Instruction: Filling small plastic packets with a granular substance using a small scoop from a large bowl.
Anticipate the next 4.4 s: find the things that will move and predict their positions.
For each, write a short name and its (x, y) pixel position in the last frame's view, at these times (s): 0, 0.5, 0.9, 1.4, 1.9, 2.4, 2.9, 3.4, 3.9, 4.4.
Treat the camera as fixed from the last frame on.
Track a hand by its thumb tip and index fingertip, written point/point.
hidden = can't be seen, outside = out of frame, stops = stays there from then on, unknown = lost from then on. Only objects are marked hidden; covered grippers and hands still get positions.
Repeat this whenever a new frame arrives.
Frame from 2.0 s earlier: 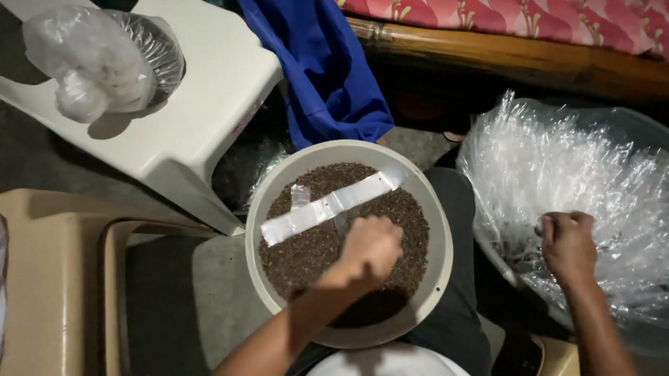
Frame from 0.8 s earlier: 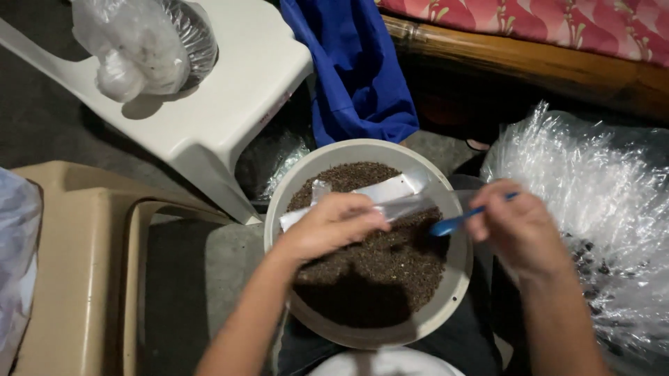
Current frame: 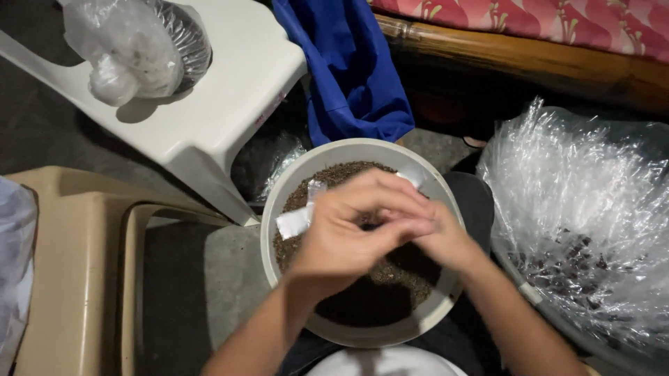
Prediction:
small blue plastic scoop: (422, 223) (415, 209) (450, 198) (508, 180) (472, 202) (444, 219) hidden hidden hidden hidden
stack of empty plastic packets: (298, 220) (298, 220) (298, 220) (298, 220) (298, 220) (298, 220) (298, 220) (298, 220) (353, 206) (353, 201)
narrow clear plastic packet: (380, 209) (397, 234) (397, 207) (436, 198) (413, 220) (410, 222) (396, 212) (424, 189) hidden hidden
left hand: (429, 225)/(427, 216) (397, 246)/(383, 239) (412, 210)/(402, 195) (396, 216)/(404, 226) (398, 220)/(409, 211) (418, 237)/(418, 223) (387, 175)/(388, 181) (381, 105)/(383, 110) (394, 210)/(399, 204) (427, 212)/(423, 195)
right hand: (386, 219)/(378, 216) (416, 196)/(409, 209) (448, 191)/(431, 188) (477, 170)/(472, 183) (434, 200)/(414, 191) (414, 215)/(415, 211) (406, 231)/(398, 229) (447, 238)/(442, 236) (521, 248)/(547, 226) (492, 203)/(506, 202)

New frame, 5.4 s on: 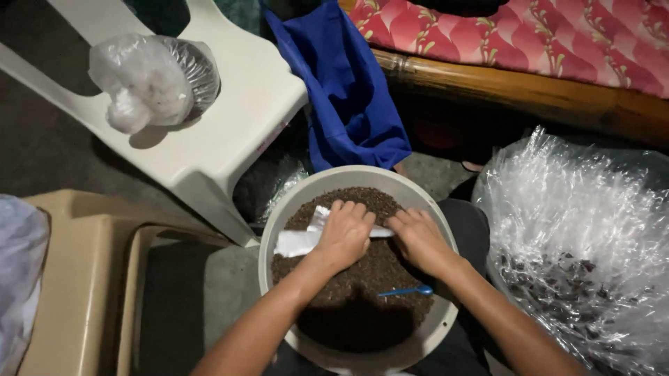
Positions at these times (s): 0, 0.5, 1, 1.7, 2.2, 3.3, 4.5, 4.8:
small blue plastic scoop: (408, 291) (408, 291) (408, 291) (408, 291) (408, 291) hidden (442, 254) (415, 251)
stack of empty plastic packets: (329, 238) (361, 213) (392, 251) (396, 187) (385, 223) (349, 228) stops
left hand: (367, 236)/(369, 221) (371, 192)/(374, 194) (384, 221)/(391, 227) (411, 210)/(398, 204) (390, 207)/(379, 205) (380, 218)/(387, 211) (389, 189)/(395, 185) (395, 209)/(399, 202)
right hand: (395, 241)/(392, 231) (407, 199)/(412, 196) (388, 187)/(398, 215) (456, 175)/(430, 145) (395, 255)/(397, 236) (408, 292)/(399, 284) (461, 247)/(451, 248) (431, 241)/(418, 233)

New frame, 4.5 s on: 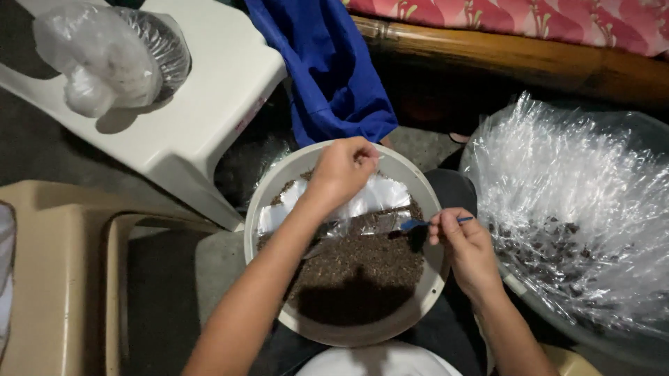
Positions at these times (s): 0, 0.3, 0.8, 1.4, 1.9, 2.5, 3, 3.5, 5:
small blue plastic scoop: (429, 223) (401, 221) (425, 203) (465, 175) (502, 180) (414, 206) (438, 221) hidden (401, 211)
narrow clear plastic packet: (371, 223) (371, 223) (366, 231) (378, 248) (429, 200) (399, 223) (405, 221) (397, 210) hidden
left hand: (372, 162)/(379, 157) (378, 179)/(381, 171) (360, 213)/(322, 199) (398, 230)/(389, 210) (394, 219)/(402, 227) (383, 230)/(398, 228) (396, 236)/(397, 229) (396, 193)/(394, 197) (386, 231)/(364, 222)
right hand: (447, 216)/(438, 218) (416, 211)/(403, 204) (384, 227)/(387, 237) (446, 189)/(430, 188) (481, 177)/(477, 180) (403, 204)/(399, 206) (414, 224)/(409, 225) (402, 217)/(397, 195) (391, 215)/(387, 227)

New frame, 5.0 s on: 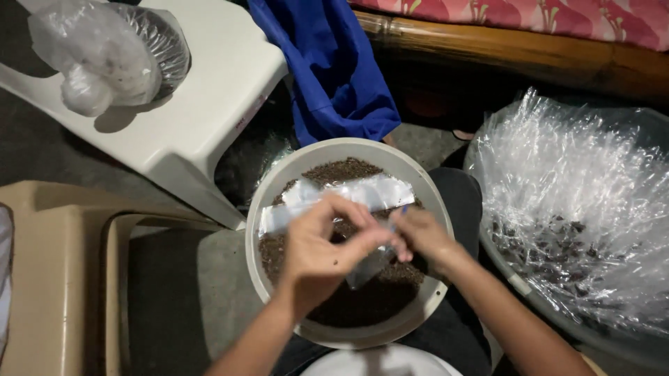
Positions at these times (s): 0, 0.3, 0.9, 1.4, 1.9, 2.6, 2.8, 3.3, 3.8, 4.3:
small blue plastic scoop: (402, 212) (427, 218) (428, 211) (429, 207) (441, 217) hidden hidden hidden (415, 211) (416, 211)
narrow clear plastic packet: (372, 261) (406, 243) (429, 204) (405, 228) (406, 223) (534, 204) (564, 219) hidden hidden hidden
narrow clear plastic packet: hidden hidden hidden hidden hidden hidden hidden (371, 212) (392, 249) (393, 239)
left hand: (387, 236)/(364, 227) (415, 250)/(404, 236) (405, 228)/(409, 232) (388, 231)/(403, 223) (400, 236)/(394, 222) (399, 167)/(401, 176) (396, 201)/(402, 199) (411, 217)/(397, 206) (385, 257)/(376, 255) (415, 198)/(401, 194)
right hand: (392, 216)/(389, 228) (439, 194)/(425, 209) (454, 188)/(454, 195) (423, 210)/(413, 216) (412, 221)/(407, 226) (526, 216)/(526, 213) (557, 226)/(558, 220) (378, 214)/(373, 217) (412, 193)/(407, 209) (372, 244)/(366, 242)

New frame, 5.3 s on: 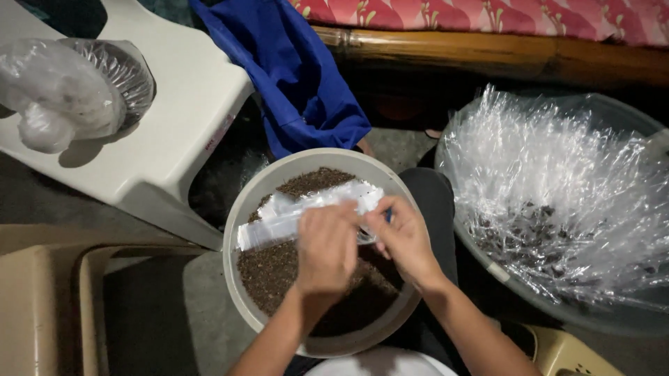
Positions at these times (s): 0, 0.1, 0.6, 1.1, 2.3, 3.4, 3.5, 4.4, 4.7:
small blue plastic scoop: (388, 216) (376, 238) (392, 233) hidden (405, 201) hidden hidden hidden hidden
narrow clear plastic packet: (365, 229) (352, 232) (368, 237) (524, 205) hidden hidden hidden hidden hidden
narrow clear plastic packet: hidden hidden hidden hidden (368, 240) (373, 221) (372, 226) (346, 207) (470, 224)
left hand: (354, 227)/(360, 230) (353, 224)/(353, 215) (348, 216)/(354, 211) (381, 206)/(382, 203) (371, 249)/(359, 230) (351, 241)/(372, 231) (359, 235)/(367, 230) (309, 151)/(314, 159) (392, 154)/(395, 164)
right hand: (369, 216)/(375, 218) (365, 233)/(362, 231) (371, 231)/(367, 227) (519, 214)/(519, 208) (406, 195)/(390, 203) (376, 217)/(373, 213) (368, 213)/(375, 226) (384, 252)/(380, 260) (483, 242)/(481, 244)

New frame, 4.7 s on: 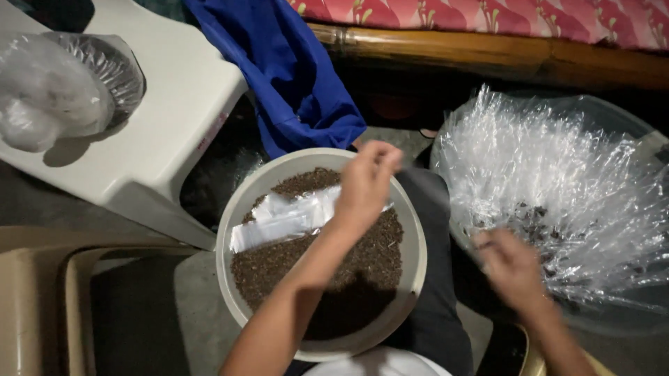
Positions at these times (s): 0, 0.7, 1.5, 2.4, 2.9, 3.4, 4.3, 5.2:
small blue plastic scoop: hidden hidden (418, 191) hidden hidden (402, 237) hidden (347, 248)
narrow clear plastic packet: hidden hidden (360, 231) (351, 233) (370, 248) (370, 244) (533, 216) hidden
left hand: (392, 154)/(395, 164) (363, 210)/(365, 204) (369, 242)/(360, 224) (352, 228)/(358, 213) (364, 249)/(380, 245) (364, 253)/(366, 246) (384, 214)/(390, 209) (329, 246)/(306, 239)
right hand: (481, 242)/(479, 245) (341, 227)/(346, 246) (403, 197)/(388, 201) (365, 276)/(363, 256) (381, 219)/(385, 231) (381, 247)/(375, 249) (531, 228)/(535, 228) (345, 234)/(346, 247)

